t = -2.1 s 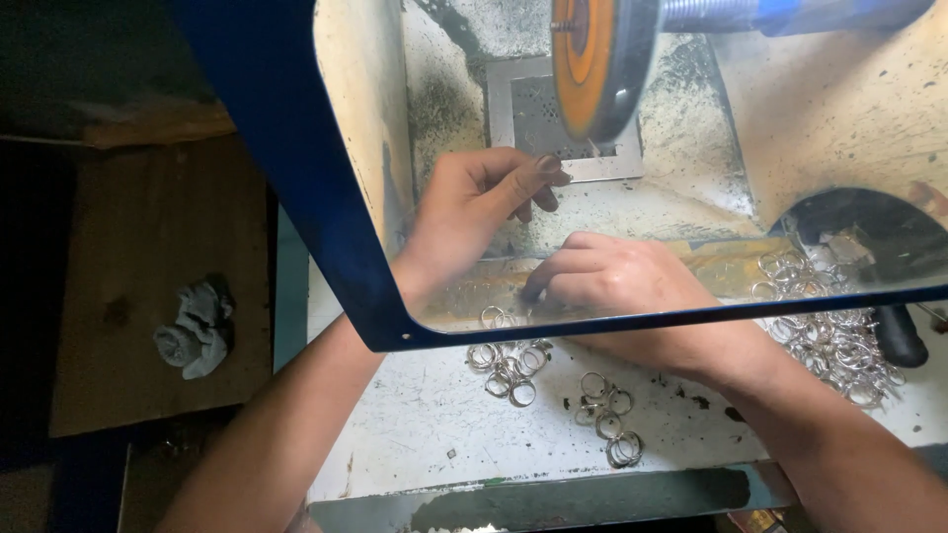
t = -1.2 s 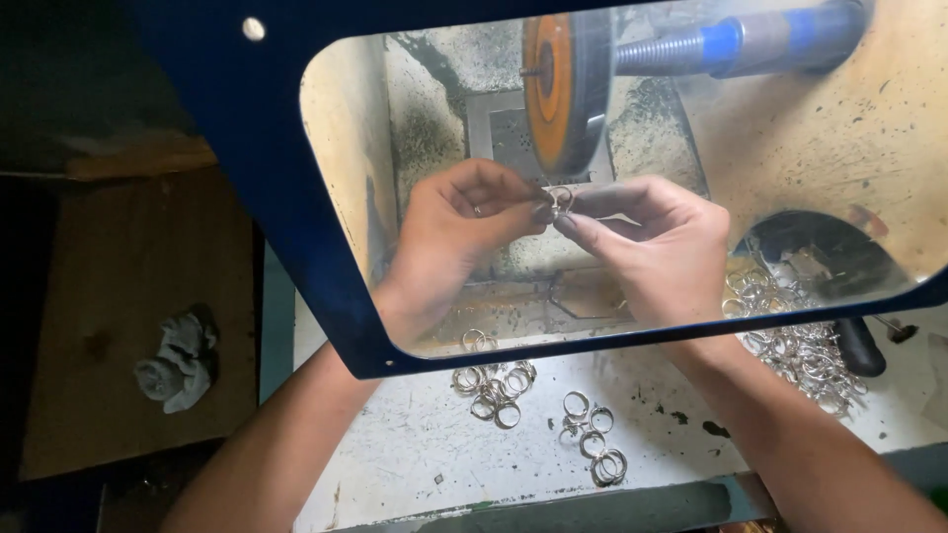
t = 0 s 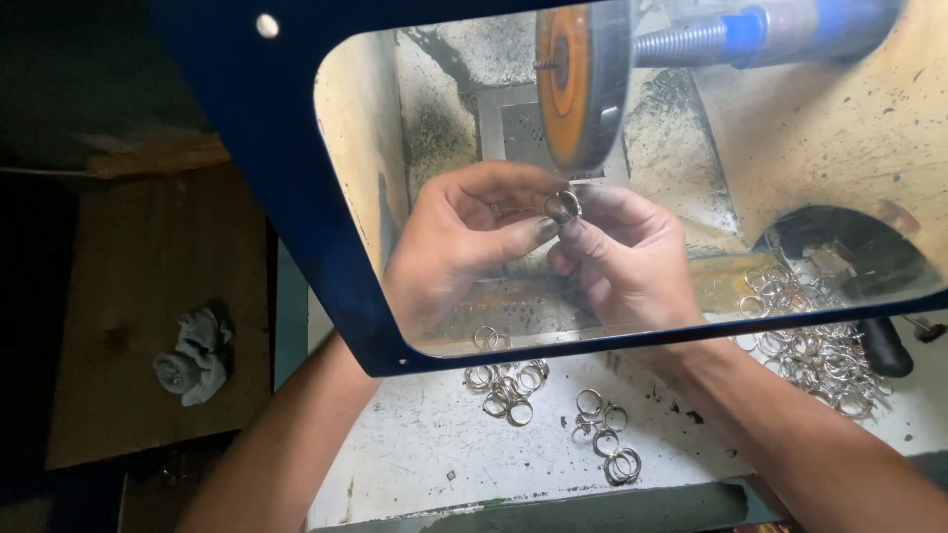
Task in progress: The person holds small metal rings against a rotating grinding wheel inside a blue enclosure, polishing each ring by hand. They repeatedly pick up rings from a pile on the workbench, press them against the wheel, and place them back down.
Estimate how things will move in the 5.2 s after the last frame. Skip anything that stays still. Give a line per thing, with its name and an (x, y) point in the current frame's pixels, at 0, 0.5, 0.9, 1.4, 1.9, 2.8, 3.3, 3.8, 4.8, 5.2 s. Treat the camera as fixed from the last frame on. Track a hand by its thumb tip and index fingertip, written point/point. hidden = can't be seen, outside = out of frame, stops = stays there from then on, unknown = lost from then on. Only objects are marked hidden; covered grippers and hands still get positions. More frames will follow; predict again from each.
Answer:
small silver ring: (564, 206) (567, 184) (553, 164) (551, 181) (566, 189) (553, 187) (560, 192) (551, 182) (571, 184) (560, 179)
left hand: (555, 230)/(563, 185) (557, 194)/(553, 168) (544, 178)/(535, 151) (545, 204)/(551, 155) (549, 208)/(543, 185) (539, 178)/(538, 159) (551, 194)/(549, 177) (545, 181)/(543, 163) (552, 170)/(547, 160) (538, 155)/(536, 149)
right hand: (569, 231)/(569, 196) (581, 195)/(561, 191) (575, 193)/(561, 182) (559, 211)/(550, 189) (587, 196)/(563, 184) (552, 208)/(554, 181) (574, 193)/(556, 201) (560, 178)/(547, 191) (589, 196)/(570, 175) (575, 209)/(560, 166)

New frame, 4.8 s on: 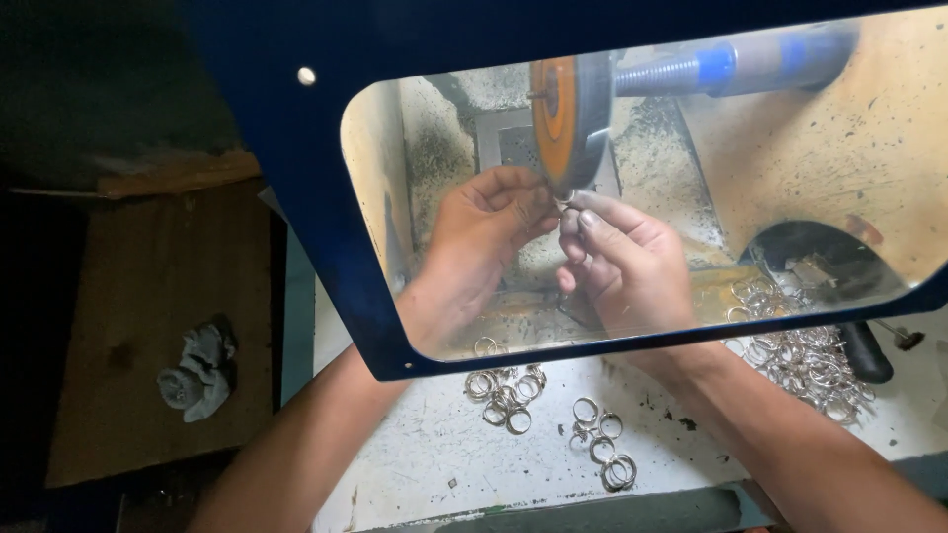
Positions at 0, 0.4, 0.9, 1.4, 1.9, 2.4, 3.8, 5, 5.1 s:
small silver ring: (564, 204) (554, 200) (559, 230) (569, 228) (562, 206) (557, 201) (553, 198) (562, 200) (563, 201)
left hand: (546, 191)/(542, 182) (533, 177)/(532, 172) (561, 236)/(548, 210) (563, 234)/(556, 211) (553, 204)/(518, 191) (551, 199)/(517, 187) (550, 203)/(522, 184) (558, 201)/(538, 195) (558, 200)/(540, 194)
right hand: (581, 215)/(564, 196) (568, 227)/(554, 188) (555, 239)/(580, 209) (583, 233)/(574, 227) (570, 200)/(557, 196) (562, 192)/(565, 198) (557, 211)/(554, 202) (570, 205)/(562, 193) (569, 203)/(563, 191)

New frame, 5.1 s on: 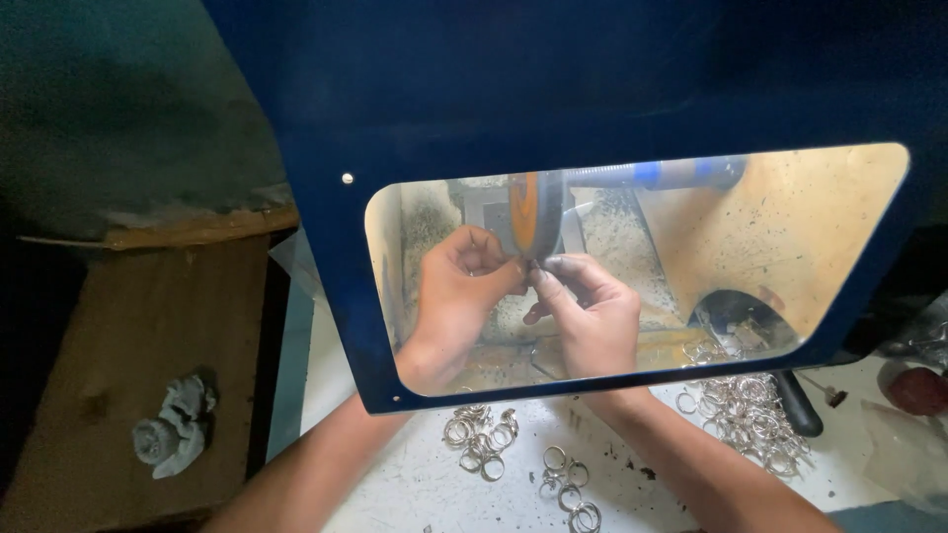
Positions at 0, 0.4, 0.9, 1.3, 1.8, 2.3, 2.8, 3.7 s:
left hand: (526, 267)/(511, 261) (527, 282)/(512, 254) (524, 277)/(521, 266) (520, 265)/(512, 249) (531, 271)/(539, 268) (530, 266)/(544, 267) (526, 268)/(540, 267) (522, 271)/(522, 261)

